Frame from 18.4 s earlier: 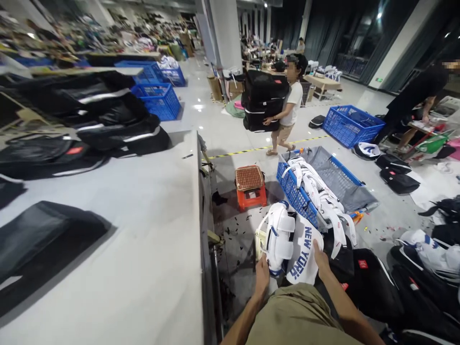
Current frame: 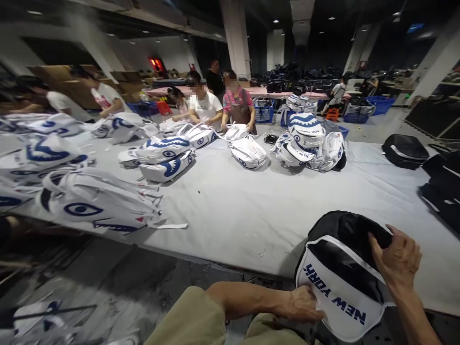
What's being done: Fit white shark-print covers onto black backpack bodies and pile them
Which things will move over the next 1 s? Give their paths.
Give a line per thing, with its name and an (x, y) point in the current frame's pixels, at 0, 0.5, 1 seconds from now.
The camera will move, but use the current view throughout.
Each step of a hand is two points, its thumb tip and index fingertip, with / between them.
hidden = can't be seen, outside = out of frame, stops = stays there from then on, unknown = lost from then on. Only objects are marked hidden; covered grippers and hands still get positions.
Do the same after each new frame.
black backpack with white New York panel: (344, 273) (349, 269) outside
right hand: (370, 233)/(387, 223) (377, 279)/(372, 255) outside

